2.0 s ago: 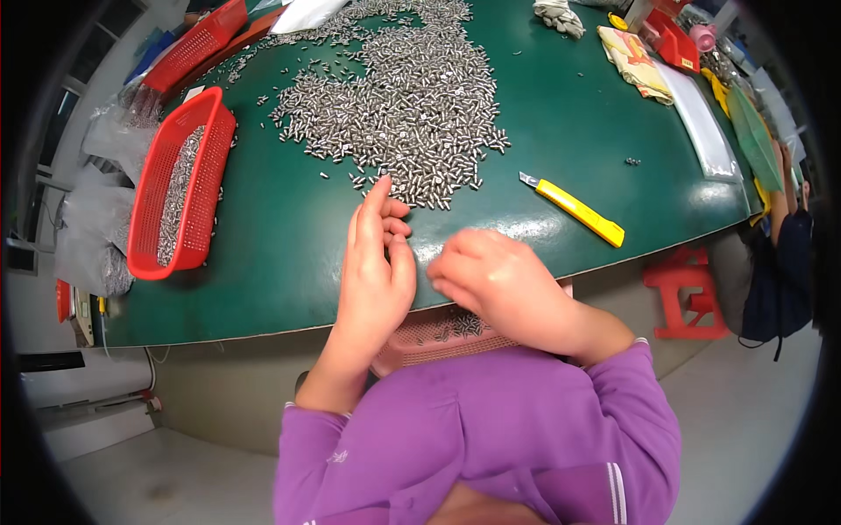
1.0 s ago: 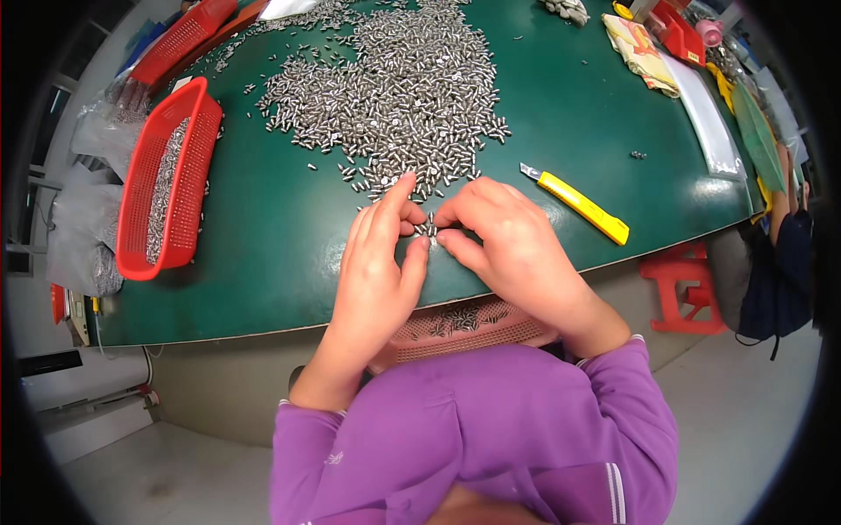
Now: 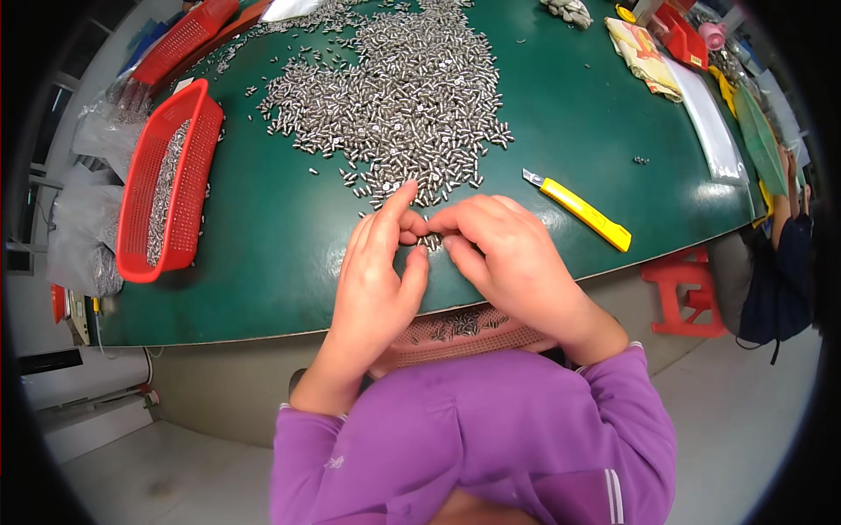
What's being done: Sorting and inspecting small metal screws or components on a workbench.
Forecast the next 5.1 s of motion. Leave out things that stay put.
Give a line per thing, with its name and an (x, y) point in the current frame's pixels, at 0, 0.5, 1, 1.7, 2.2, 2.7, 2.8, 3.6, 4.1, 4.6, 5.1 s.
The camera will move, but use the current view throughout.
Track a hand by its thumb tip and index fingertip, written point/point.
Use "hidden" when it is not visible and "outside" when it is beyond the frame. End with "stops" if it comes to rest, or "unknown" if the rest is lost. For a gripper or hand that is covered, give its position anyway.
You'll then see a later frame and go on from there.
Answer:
left hand: (416, 249)/(413, 184) (418, 253)/(415, 185) (408, 251)/(406, 182) (401, 247)/(399, 170) (410, 261)/(405, 189) (411, 256)/(405, 189) (412, 254)/(403, 190) (412, 260)/(410, 202) (412, 258)/(413, 199) (409, 254)/(404, 194) (408, 256)/(402, 191)
right hand: (448, 246)/(443, 232) (446, 252)/(446, 233) (447, 248)/(447, 234) (444, 253)/(450, 236) (445, 253)/(444, 237) (444, 247)/(441, 236) (442, 246)/(440, 234) (438, 253)/(440, 242) (439, 251)/(441, 239) (431, 253)/(438, 238) (440, 248)/(440, 238)

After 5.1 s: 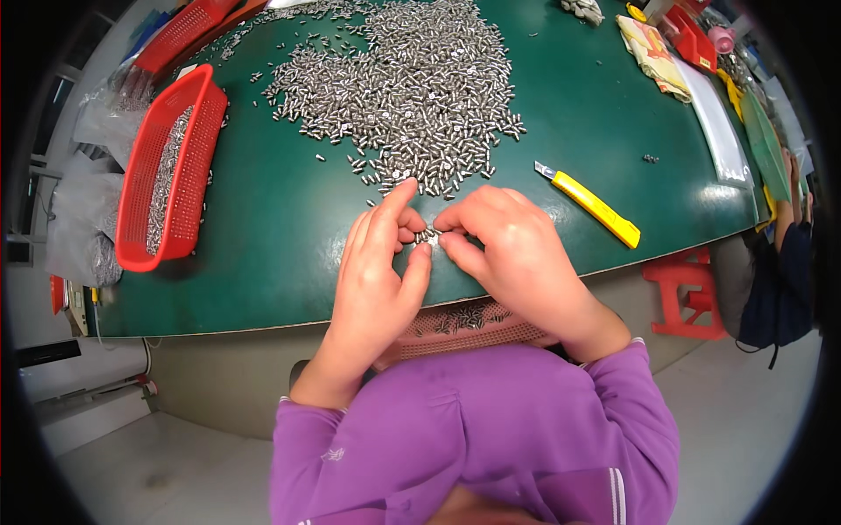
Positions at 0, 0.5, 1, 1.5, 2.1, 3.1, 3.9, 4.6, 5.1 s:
small bunch of metal pins: (427, 236) (426, 234) (425, 235) (424, 238) (425, 237) (425, 239) (418, 242) (413, 245) hidden
left hand: (416, 247)/(412, 180) (409, 242)/(404, 177) (403, 243)/(385, 170) (419, 245)/(404, 178) (419, 244)/(403, 176) (419, 246)/(411, 185) (404, 251)/(409, 182) (384, 243)/(365, 169) (397, 213)/(368, 159)
right hand: (450, 240)/(450, 229) (448, 235)/(451, 225) (447, 233)/(440, 221) (440, 237)/(440, 228) (441, 239)/(441, 229) (445, 246)/(452, 238) (464, 240)/(465, 236) (430, 256)/(432, 238) (485, 211)/(479, 170)

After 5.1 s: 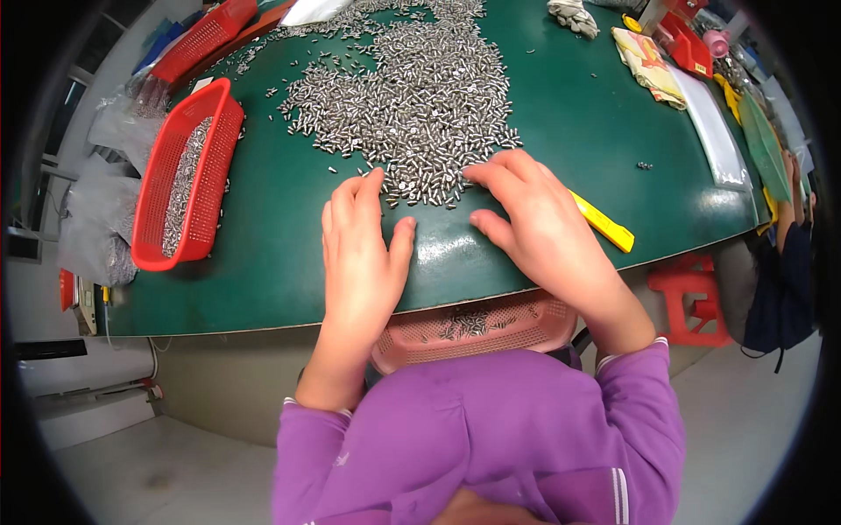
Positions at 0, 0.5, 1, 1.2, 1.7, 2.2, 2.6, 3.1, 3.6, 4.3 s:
small bunch of metal pins: hidden (425, 216) (435, 240) (439, 249) (442, 250) (437, 251) (437, 256) (439, 257) (434, 262) (438, 275)
left hand: (402, 222)/(376, 171) (420, 231)/(409, 189) (422, 259)/(420, 210) (426, 257)/(434, 199) (433, 253)/(437, 197) (420, 259)/(416, 204) (422, 261)/(418, 205) (422, 265)/(418, 208) (423, 268)/(414, 208) (397, 261)/(376, 197)
right hand: (484, 219)/(477, 181) (447, 230)/(425, 195) (466, 249)/(460, 231) (463, 253)/(459, 240) (464, 264)/(460, 250) (453, 261)/(451, 249) (457, 260)/(450, 250) (458, 265)/(449, 248) (450, 269)/(452, 259) (448, 291)/(448, 271)

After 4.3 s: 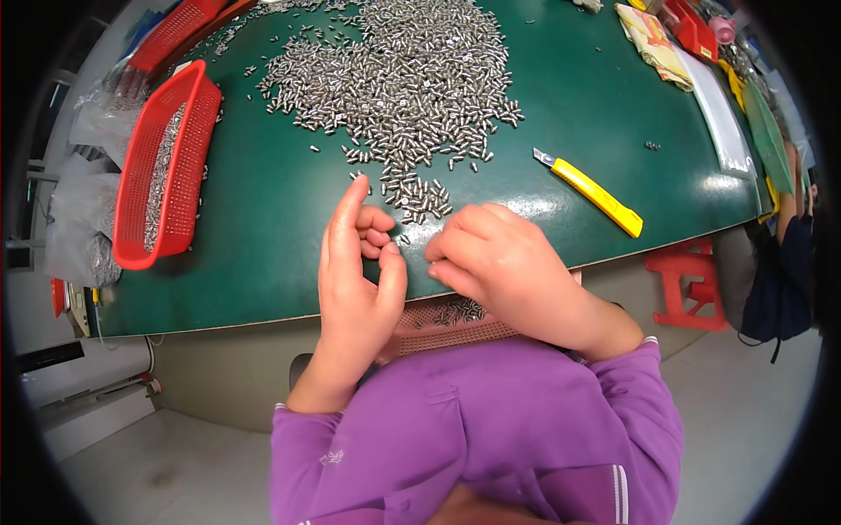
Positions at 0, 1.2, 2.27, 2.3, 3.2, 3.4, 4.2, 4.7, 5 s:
left hand: (387, 247)/(362, 177) (418, 245)/(412, 178) (405, 249)/(399, 187) (404, 249)/(397, 186) (408, 246)/(393, 182) (415, 242)/(405, 182) (418, 249)/(413, 187) (406, 258)/(395, 175) (383, 253)/(368, 176)
right hand: (443, 278)/(443, 257) (457, 242)/(462, 229) (438, 250)/(436, 233) (438, 249)/(437, 234) (450, 240)/(445, 227) (446, 239)/(441, 227) (451, 245)/(451, 232) (457, 241)/(452, 228) (450, 249)/(437, 228)

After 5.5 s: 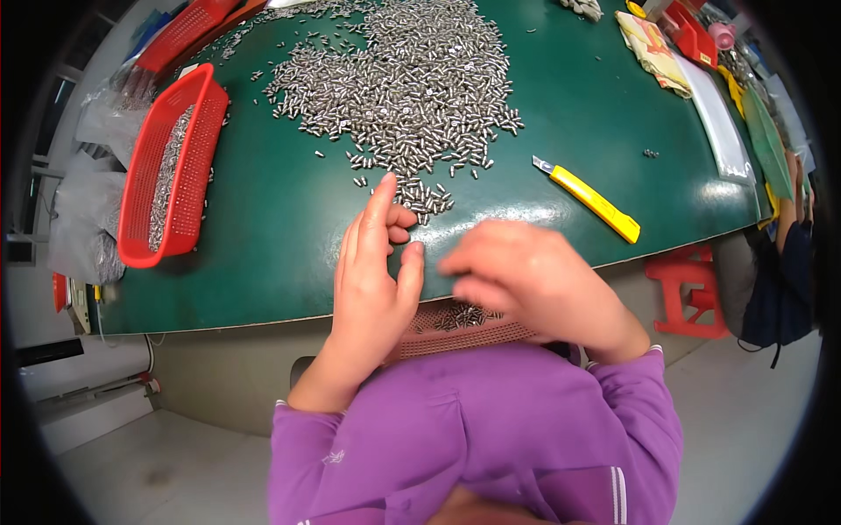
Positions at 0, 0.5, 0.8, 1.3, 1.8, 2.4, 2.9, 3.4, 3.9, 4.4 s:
small bunch of metal pins: hidden (432, 231) (434, 230) (431, 233) (429, 242) (428, 244) (432, 241) (429, 238) (433, 244) (452, 297)
left hand: (410, 246)/(391, 176) (422, 244)/(415, 174) (420, 241)/(417, 174) (422, 243)/(425, 180) (421, 251)/(422, 191) (418, 252)/(421, 191) (420, 251)/(421, 192) (418, 244)/(411, 184) (413, 251)/(413, 185) (403, 246)/(396, 173)
right hand: (469, 292)/(459, 272) (459, 237)/(452, 221) (458, 238)/(453, 217) (455, 240)/(451, 222) (454, 250)/(464, 233) (458, 264)/(456, 251) (456, 243)/(446, 230) (445, 242)/(443, 230) (445, 254)/(447, 234) (462, 306)/(458, 290)

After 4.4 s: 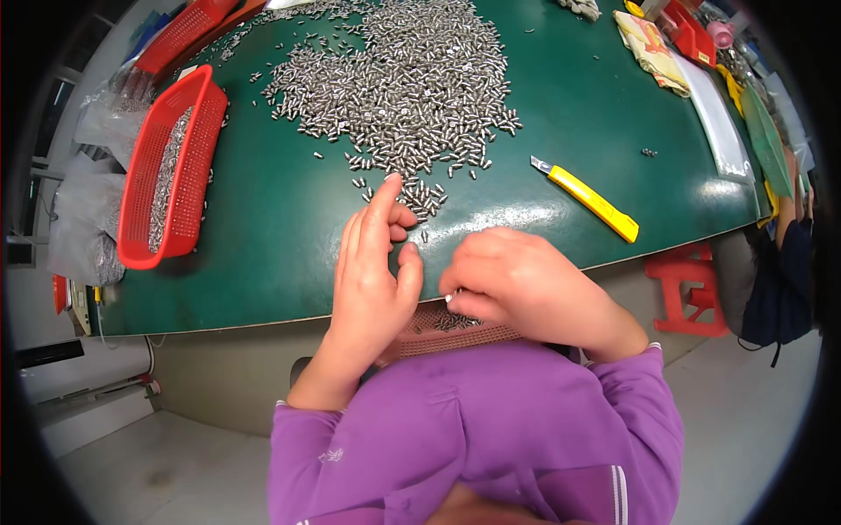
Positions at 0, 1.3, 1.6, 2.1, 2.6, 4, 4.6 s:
small bunch of metal pins: hidden (429, 235) (433, 237) (429, 236) (432, 243) (428, 245) (421, 251)
left hand: (402, 246)/(394, 173) (416, 245)/(414, 182) (416, 246)/(414, 183) unknown
right hand: (461, 305)/(457, 290) (450, 242)/(450, 231) (449, 246)/(446, 231) (446, 244)/(444, 230) (444, 246)/(446, 233) (444, 247)/(446, 235) (437, 259)/(439, 244)

